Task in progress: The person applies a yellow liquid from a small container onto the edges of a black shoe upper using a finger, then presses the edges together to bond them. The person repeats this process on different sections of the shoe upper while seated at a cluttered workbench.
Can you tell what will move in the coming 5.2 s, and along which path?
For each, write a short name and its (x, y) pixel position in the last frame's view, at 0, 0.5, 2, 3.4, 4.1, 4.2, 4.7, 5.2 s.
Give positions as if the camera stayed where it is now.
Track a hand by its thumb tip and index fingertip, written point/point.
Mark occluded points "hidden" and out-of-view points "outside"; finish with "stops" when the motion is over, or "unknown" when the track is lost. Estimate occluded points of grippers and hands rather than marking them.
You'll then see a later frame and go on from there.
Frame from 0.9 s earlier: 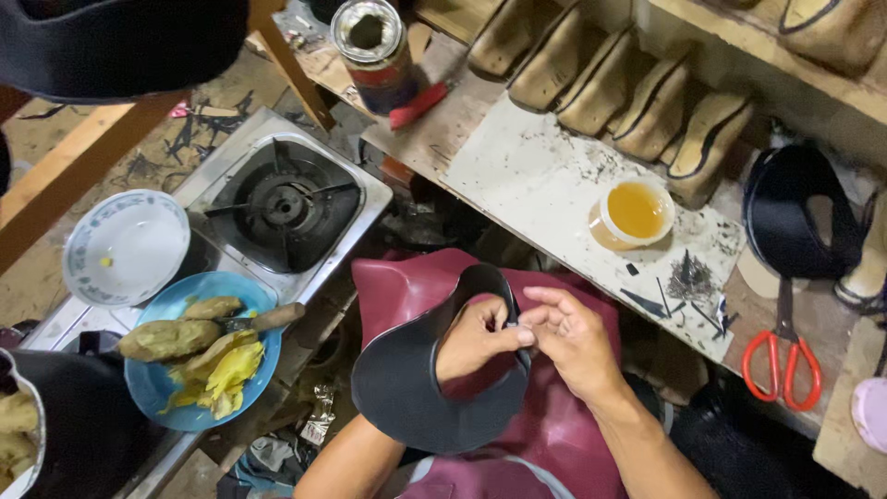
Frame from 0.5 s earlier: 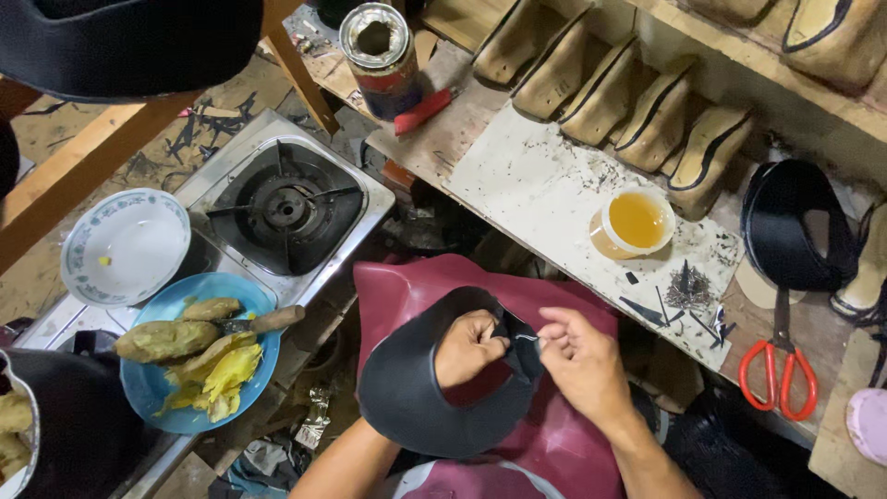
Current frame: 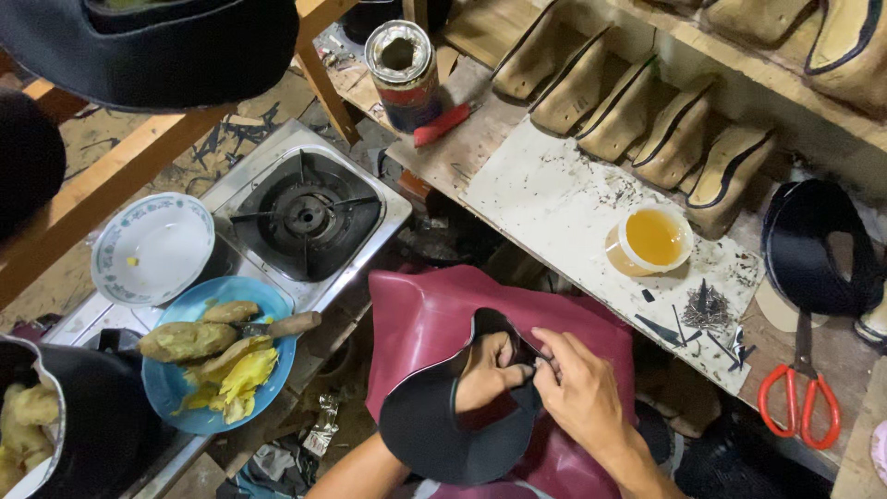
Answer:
black shoe upper: (432, 423) (386, 377) (428, 314) (358, 310) (393, 327) (395, 327) (455, 366) (487, 384)
left hand: (524, 373)/(495, 367) (490, 355)/(490, 325) (514, 337)/(538, 303) (462, 312)/(474, 273) (482, 308)/(492, 289) (484, 307)/(492, 298) (527, 326)/(554, 294) (542, 323)/(548, 291)
right hand: (542, 362)/(537, 329) (579, 336)/(591, 312) (597, 339)/(557, 315) (547, 350)/(556, 294) (632, 280)/(658, 248) (637, 287)/(655, 272) (567, 356)/(538, 319) (566, 368)/(550, 343)

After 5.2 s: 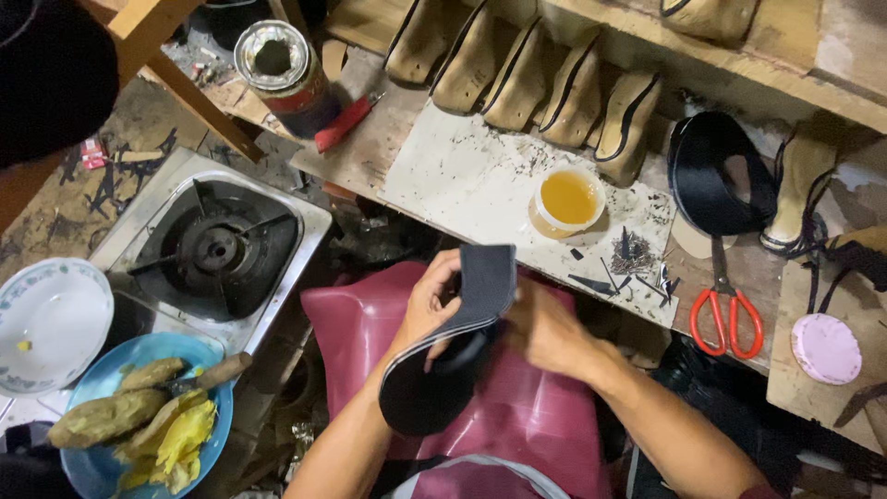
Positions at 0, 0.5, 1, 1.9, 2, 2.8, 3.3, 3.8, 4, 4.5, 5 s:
black shoe upper: (437, 367) (419, 363) (440, 361) (469, 386) (494, 380) (336, 328) (361, 360) (370, 371) (423, 391) (321, 357) (436, 368)
left hand: (477, 294)/(477, 262) (472, 282)/(468, 253) (475, 290)/(480, 256) (473, 296)/(447, 277) (472, 301)/(445, 272) (455, 298)/(462, 298) (481, 310)/(489, 309) (477, 292)/(485, 299) (461, 284)/(474, 293) (450, 277)/(458, 277) (470, 274)/(477, 272)
right hand: (513, 332)/(493, 311) (522, 338)/(487, 318) (531, 327)/(504, 301) (490, 304)/(501, 255) (495, 305)/(501, 252) (560, 232)/(578, 224) (515, 304)/(496, 277) (525, 312)/(496, 292) (531, 314)/(496, 299) (564, 229)/(577, 197) (516, 304)/(492, 280)

